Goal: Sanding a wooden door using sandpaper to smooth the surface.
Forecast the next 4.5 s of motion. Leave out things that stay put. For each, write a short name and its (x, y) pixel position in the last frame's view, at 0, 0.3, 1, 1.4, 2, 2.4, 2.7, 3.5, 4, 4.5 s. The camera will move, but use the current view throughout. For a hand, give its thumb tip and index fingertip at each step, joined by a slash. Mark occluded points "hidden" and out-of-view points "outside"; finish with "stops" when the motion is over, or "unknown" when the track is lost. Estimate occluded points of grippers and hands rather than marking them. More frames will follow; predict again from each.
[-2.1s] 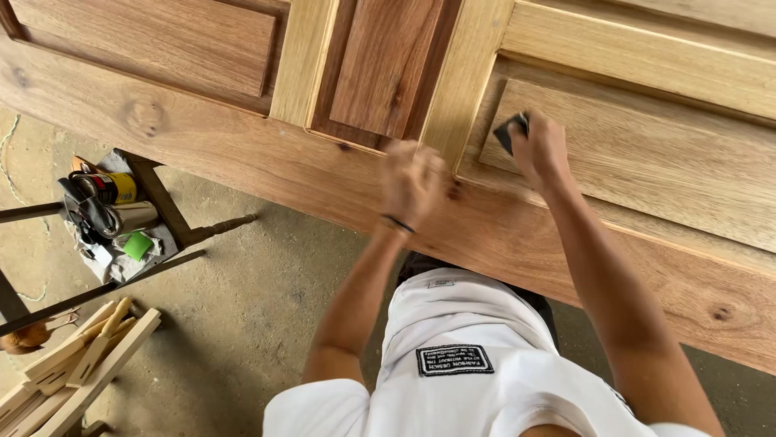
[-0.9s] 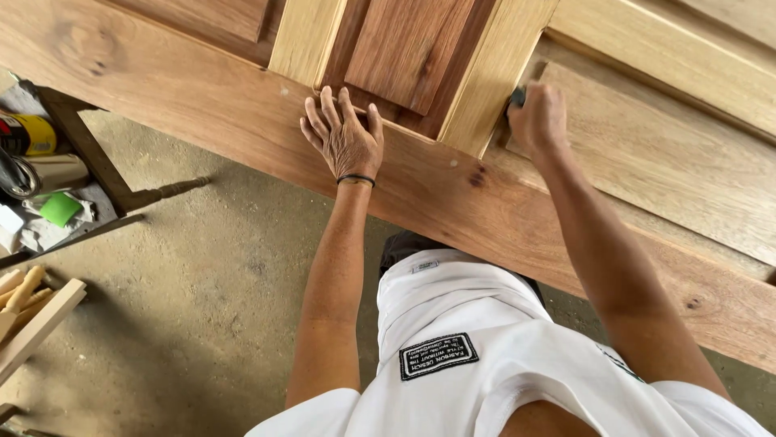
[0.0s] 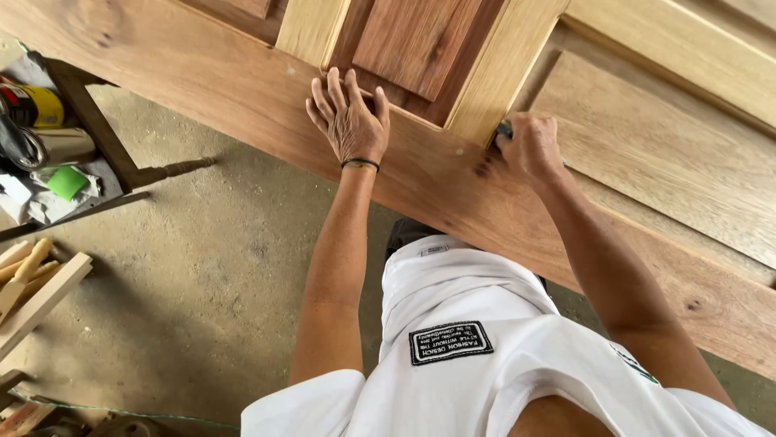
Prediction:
dark folded sandpaper: (503, 131) (500, 139) (501, 143) (504, 153) (530, 96) (527, 100) (505, 130) (527, 97) (524, 99) (539, 82)
right hand: (499, 139)/(503, 139) (497, 146)/(510, 150) (501, 149)/(510, 150) (515, 141)/(520, 134) (520, 109)/(526, 81) (515, 110)/(527, 83) (499, 147)/(500, 138) (537, 103)/(530, 106) (519, 110)/(528, 110) (529, 84)/(537, 89)

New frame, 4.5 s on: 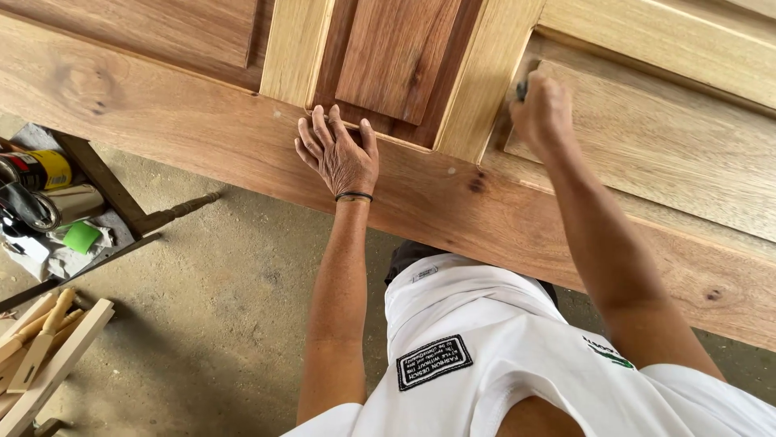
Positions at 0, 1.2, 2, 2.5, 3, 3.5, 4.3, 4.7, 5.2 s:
dark folded sandpaper: (523, 91) (500, 141) (548, 172) (520, 163) (530, 168) (555, 173) (634, 198) (702, 219) (611, 191)
left hand: (363, 122)/(335, 110) (363, 123)/(334, 109) (363, 122)/(334, 108) (362, 122)/(333, 108) (362, 121)/(335, 106) (442, 135)/(410, 121) (506, 167)/(469, 155) (500, 167)/(465, 153) (499, 177)/(469, 161)
right hand: (513, 94)/(521, 98) (499, 147)/(500, 152) (534, 176)/(522, 167) (508, 165)/(499, 162) (514, 169)/(505, 165) (534, 179)/(525, 171) (616, 200)/(602, 192) (671, 219)/(663, 211) (592, 201)/(585, 192)

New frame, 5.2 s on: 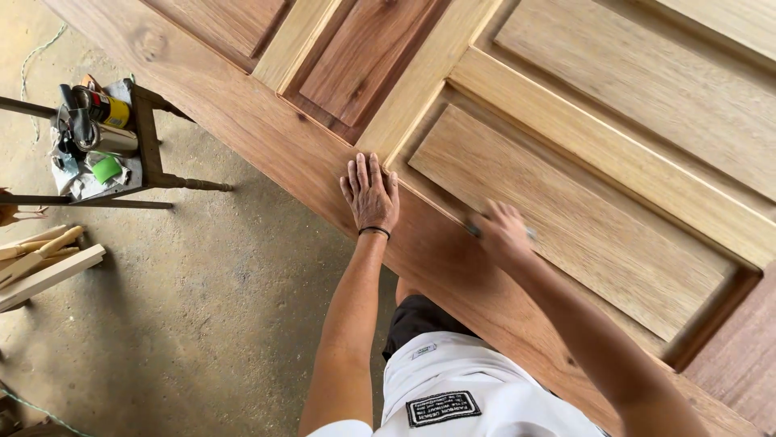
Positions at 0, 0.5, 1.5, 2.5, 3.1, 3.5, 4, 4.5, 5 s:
dark folded sandpaper: (497, 229) (663, 235) (504, 119) (476, 105) (473, 92) (478, 94) (617, 183) (510, 109) (724, 246)
left hand: (393, 176)/(373, 155) (398, 172)/(373, 152) (402, 169)/(374, 150) (400, 168)/(372, 150) (401, 168)/(373, 150) stops
right hand: (482, 235)/(474, 223) (657, 225)/(655, 226) (484, 116)/(482, 122) (450, 91)/(456, 100) (465, 85)/(468, 85) (467, 95)/(482, 92) (611, 182)/(612, 166) (496, 99)/(490, 88) (711, 244)/(737, 219)

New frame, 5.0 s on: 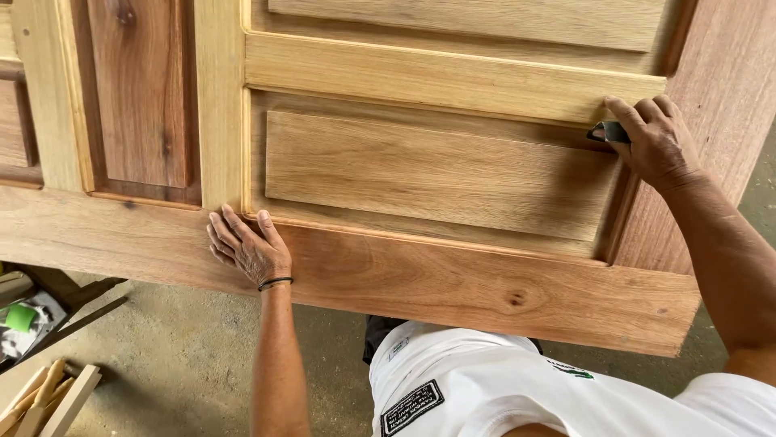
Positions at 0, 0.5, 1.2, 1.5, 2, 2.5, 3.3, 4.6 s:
dark folded sandpaper: (610, 132) (410, 105) (373, 104) (612, 134) (468, 144) (223, 245) (216, 105) (263, 89)
left hand: (262, 214)/(224, 208) (260, 214)/(218, 210) (253, 220)/(214, 213) (248, 213)/(210, 205) (247, 189)/(209, 171) (135, 230)/(113, 209) (99, 214)/(81, 194) (104, 210)/(87, 192)
right hand: (599, 133)/(611, 99) (401, 113)/(398, 70) (365, 112)/(351, 82) (606, 132)/(612, 127) (472, 140)/(474, 137) (209, 261)/(185, 244) (199, 110)/(180, 86) (242, 91)/(221, 57)

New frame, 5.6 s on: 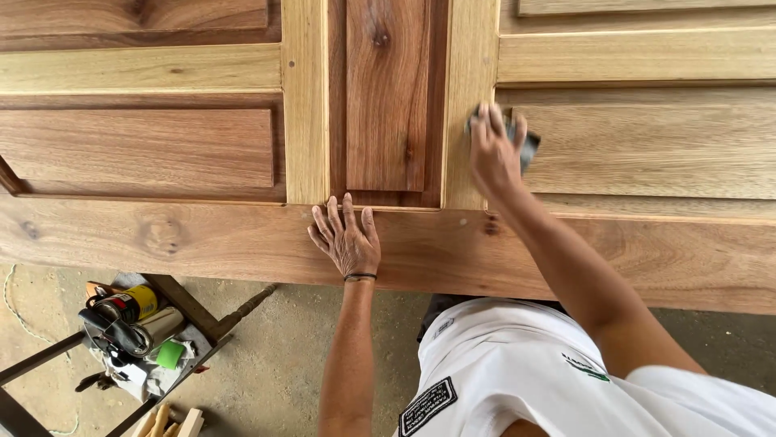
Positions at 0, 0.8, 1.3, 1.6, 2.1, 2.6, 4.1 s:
dark folded sandpaper: (509, 137) (562, 147) (659, 146) (633, 122) (726, 96) (711, 91) outside
left hand: (368, 211)/(347, 197) (366, 210)/(347, 197) (495, 206)/(465, 181) (515, 202)/(484, 176) (507, 177)/(465, 164) (494, 164)/(454, 153) (503, 154)/(459, 143)
right hand: (489, 145)/(473, 120) (533, 168)/(518, 138) (621, 141)/(617, 125) (598, 131)/(581, 122) (687, 85)/(685, 68) (677, 113)/(662, 84) (718, 59)/(730, 26)

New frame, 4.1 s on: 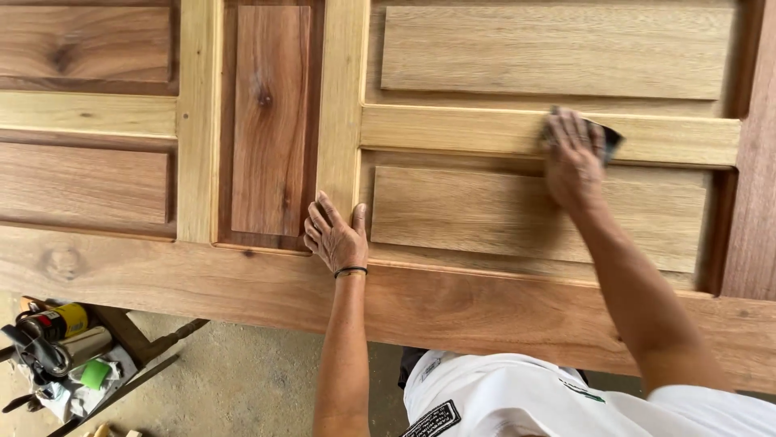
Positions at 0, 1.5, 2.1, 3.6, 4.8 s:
dark folded sandpaper: (587, 137) (702, 174) (737, 171) (403, 136) (614, 141)
right hand: (540, 137)/(548, 110) (654, 173)/(660, 146) (703, 156)/(701, 137) (377, 158)/(370, 133) (581, 137)/(582, 113)

